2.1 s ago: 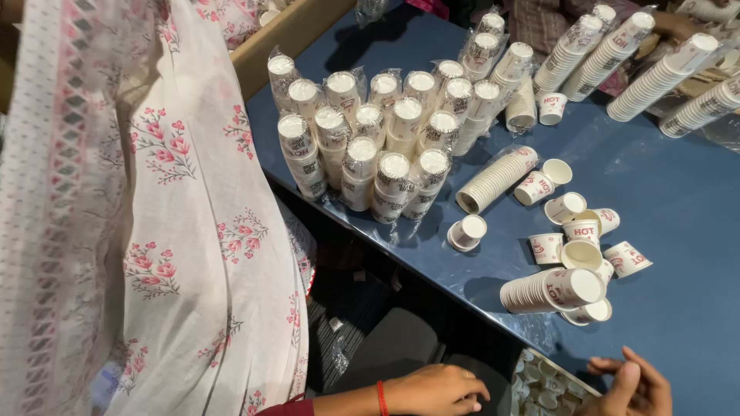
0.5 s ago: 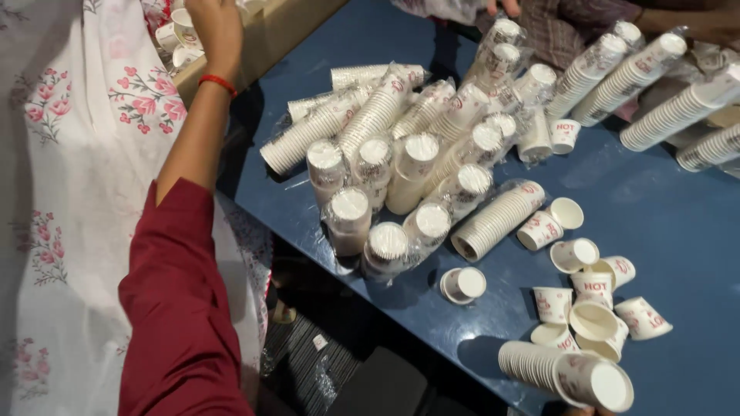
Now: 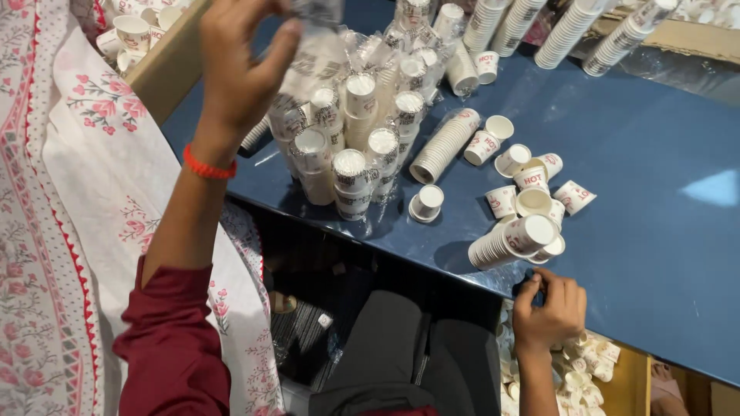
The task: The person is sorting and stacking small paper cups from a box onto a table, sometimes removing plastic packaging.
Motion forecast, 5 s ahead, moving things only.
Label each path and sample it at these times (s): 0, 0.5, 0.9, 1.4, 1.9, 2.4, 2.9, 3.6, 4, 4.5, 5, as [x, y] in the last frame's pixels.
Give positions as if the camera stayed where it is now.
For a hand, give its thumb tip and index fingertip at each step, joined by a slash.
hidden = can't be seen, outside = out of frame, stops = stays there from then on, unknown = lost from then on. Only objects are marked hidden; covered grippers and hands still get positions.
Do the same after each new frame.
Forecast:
tall stack of paper cups: [511, 242] [511, 242] [511, 242] [511, 242] [511, 242] [511, 242] [511, 242] [511, 242] [512, 251] [527, 290] [504, 288]
clear plastic sleeve: [310, 46] [384, 32] [495, 367] outside [567, 324] [533, 319] [509, 404] [670, 280] [531, 252] [534, 281] [508, 292]
clear plastic sleeve: hidden hidden hidden [636, 291] [631, 234] stops
left hand: [293, 31]/[289, 20] [345, 41]/[353, 30] [491, 357]/[485, 350] [609, 267]/[605, 267] [559, 345]/[549, 293] [494, 309]/[482, 296] [480, 329]/[493, 323] [516, 236]/[527, 220] [475, 270]/[486, 238] [505, 340]/[493, 305] [523, 370]/[518, 356]
right hand: [538, 275]/[538, 272] [540, 280]/[539, 274] [481, 342]/[485, 311] [687, 395]/[704, 380] [560, 348]/[584, 332] [579, 357]/[591, 350] [508, 346]/[508, 341] [568, 248]/[595, 231] [510, 276]/[515, 263] [513, 322]/[536, 319] [529, 327]/[540, 335]

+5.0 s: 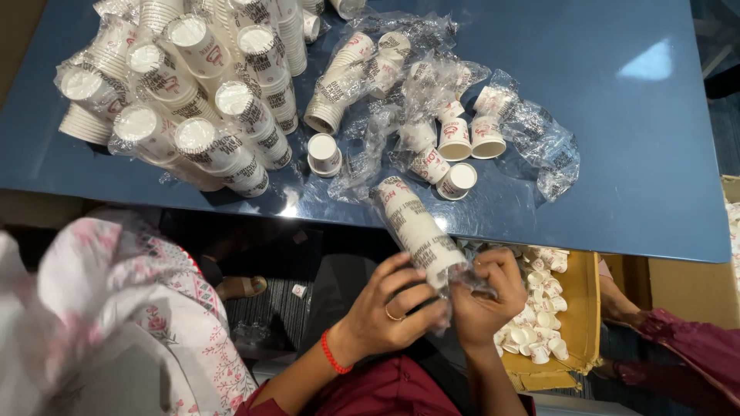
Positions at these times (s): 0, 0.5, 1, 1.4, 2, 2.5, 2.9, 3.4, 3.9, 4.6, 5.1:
tall stack of paper cups: [419, 235] [429, 245] [378, 247] [360, 219] [229, 146] stops
clear plastic sleeve: [421, 238] [433, 249] [378, 247] [360, 219] [229, 146] stops
stack of nested paper cups: [324, 154] [324, 154] [324, 154] [324, 154] [324, 154] [317, 150] [413, 194] [414, 197] [418, 189] stops
small paper cup: [458, 180] [458, 180] [458, 180] [458, 180] [458, 180] [459, 181] [456, 194] [422, 196] hidden hidden hidden
small paper cup: [454, 139] [454, 139] [454, 139] [454, 139] [454, 139] [454, 139] [454, 139] [454, 139] [453, 127] [473, 160] [469, 180]
small paper cup: [417, 135] [417, 135] [417, 135] [417, 135] [417, 135] [417, 135] [417, 135] [417, 135] [412, 120] [395, 125] [432, 187]
left hand: [447, 316]/[438, 304] [432, 259]/[439, 246] [398, 276]/[372, 272] [326, 232]/[291, 203] [284, 177]/[226, 177] [341, 164]/[327, 130] [425, 212]/[403, 160] [371, 193]/[386, 141] [422, 154]/[433, 126] [403, 125]/[396, 111] [446, 201]/[438, 169]
right hand: [453, 268]/[465, 273] [428, 289]/[445, 263] [424, 279]/[460, 246] [356, 246]/[409, 218] [395, 208]/[395, 190] [434, 190]/[450, 161] [434, 202]/[477, 173] [401, 206]/[444, 159] [462, 159]/[447, 132] [471, 173]/[487, 159] [463, 195]/[490, 181]

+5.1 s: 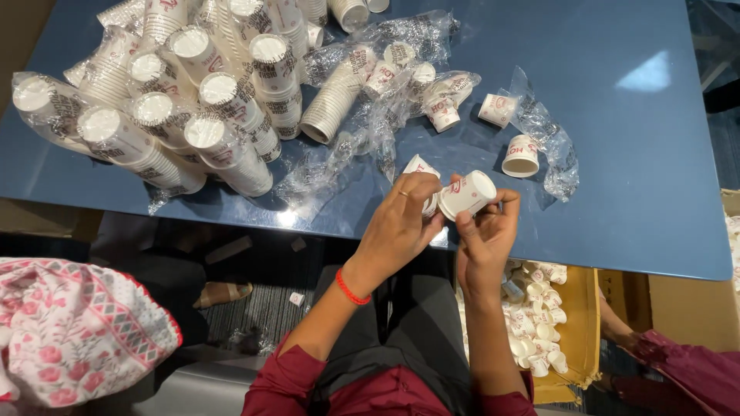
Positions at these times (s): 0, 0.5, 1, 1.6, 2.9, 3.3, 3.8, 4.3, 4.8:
stack of nested paper cups: [428, 206] [422, 209] [423, 215] [427, 204] [410, 201] stops
small paper cup: [467, 195] [426, 206] hidden hidden hidden hidden hidden hidden hidden
small paper cup: [419, 169] [419, 169] [434, 165] [432, 198] hidden hidden hidden hidden hidden
small paper cup: [520, 156] [520, 156] [497, 155] [480, 181] hidden hidden hidden hidden hidden
small paper cup: [497, 110] [497, 110] [497, 110] [497, 110] [495, 102] [507, 113] [522, 127] [488, 160] [510, 176]
small paper cup: [442, 113] [442, 113] [442, 113] [442, 113] [442, 113] [457, 79] [443, 138] [453, 186] [453, 186]
small paper cup: hidden hidden hidden hidden [448, 50] [447, 48] [430, 109] [420, 117] [420, 117]
small paper cup: [421, 79] [421, 79] [421, 79] [421, 79] [421, 79] [422, 72] [411, 142] [406, 165] [414, 163]
small paper cup: hidden hidden [396, 58] [396, 58] [396, 58] [400, 50] [397, 112] [391, 138] [390, 142]
left hand: [444, 216]/[437, 184] [412, 229]/[409, 175] [426, 170]/[455, 155] [449, 220]/[431, 181] [397, 146]/[421, 98] [420, 93]/[420, 36] [414, 161]/[418, 120] [408, 188]/[414, 144] [400, 185]/[415, 149]
right hand: [462, 210]/[488, 197] [420, 224]/[441, 196] [477, 174]/[486, 154] [495, 187]/[495, 188] [490, 115]/[493, 94] [443, 80]/[453, 37] [437, 153]/[445, 116] [473, 175]/[478, 149] [520, 175]/[527, 150]

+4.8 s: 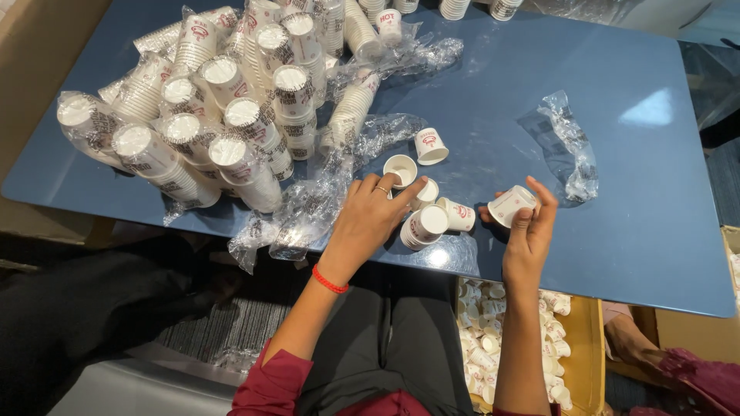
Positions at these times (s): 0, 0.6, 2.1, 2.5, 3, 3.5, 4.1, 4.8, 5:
stack of nested paper cups: [423, 226] [423, 226] [423, 226] [423, 226] [432, 236] [433, 262] [452, 242] [432, 238] [432, 238]
small paper cup: [512, 206] [435, 226] hidden hidden hidden hidden hidden hidden hidden
small paper cup: [457, 215] hidden [441, 225] [431, 212] [444, 215] [468, 224] [490, 212] [491, 218] [441, 230]
small paper cup: [424, 191] [415, 196] [401, 236] [384, 218] [413, 141] [400, 200] [427, 179] [386, 180] [389, 184]
small paper cup: [399, 171] [399, 171] [399, 171] [408, 194] [397, 157] [399, 230] [418, 204] [382, 206] [383, 210]
left hand: [407, 210]/[423, 178] [412, 214]/[410, 191] [428, 249]/[421, 212] [401, 231]/[415, 193] [411, 165]/[408, 142] [408, 219]/[405, 211] [433, 190]/[424, 184] [389, 193]/[390, 191] [389, 197]/[390, 195]
right hand: [521, 205]/[527, 181] [419, 241]/[443, 223] [438, 237]/[461, 209] [425, 223]/[434, 193] [425, 226]/[424, 185] [460, 234]/[481, 209] [507, 223]/[516, 198] [495, 222]/[529, 207] [432, 237]/[449, 213]

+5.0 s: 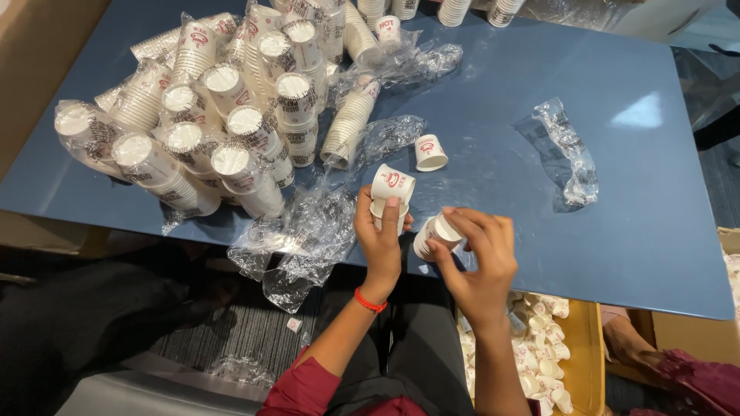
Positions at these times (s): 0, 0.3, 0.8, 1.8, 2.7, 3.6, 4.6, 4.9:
stack of nested paper cups: [435, 239] [435, 239] [435, 239] [451, 239] [443, 226] [450, 226] [469, 248] [469, 248]
small paper cup: [430, 153] [430, 153] [430, 153] [430, 153] [440, 150] [453, 222] hidden hidden
small paper cup: [393, 185] [413, 246] [501, 254] hidden hidden hidden hidden hidden
small paper cup: [387, 211] [392, 271] [393, 267] [451, 230] [453, 220] hidden hidden hidden
left hand: [393, 198]/[393, 196] [411, 266]/[405, 251] [404, 279]/[389, 240] [474, 246]/[451, 207] [446, 173]/[457, 140] [467, 240]/[448, 203] [473, 320]/[460, 296] [514, 350]/[510, 318]
right hand: [436, 238]/[454, 212] [449, 288]/[497, 265] [497, 265]/[546, 246] [439, 240]/[470, 199] [419, 242]/[467, 191] [433, 232]/[463, 195] [469, 316]/[507, 288] [521, 359]/[540, 348]

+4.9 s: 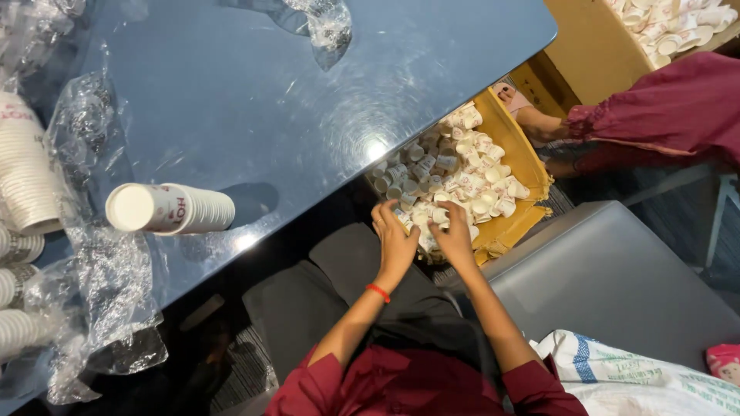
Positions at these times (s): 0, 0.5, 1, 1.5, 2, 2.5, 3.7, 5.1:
bunch of paper cups: hidden hidden hidden hidden hidden [454, 211] [249, 129] [172, 114]
left hand: [415, 225]/[394, 201] [412, 174]/[400, 173] [416, 153]/[406, 152] [361, 177]/[358, 173] [440, 173]/[436, 169] [459, 194]/[457, 186] [246, 177]/[224, 147] [301, 177]/[237, 138]
right hand: [430, 223]/[439, 201] [452, 196]/[461, 188] [467, 186]/[487, 177] [457, 195]/[473, 184] [436, 210]/[448, 201] [451, 204]/[460, 194] [274, 169]/[265, 124] [375, 226]/[366, 224]

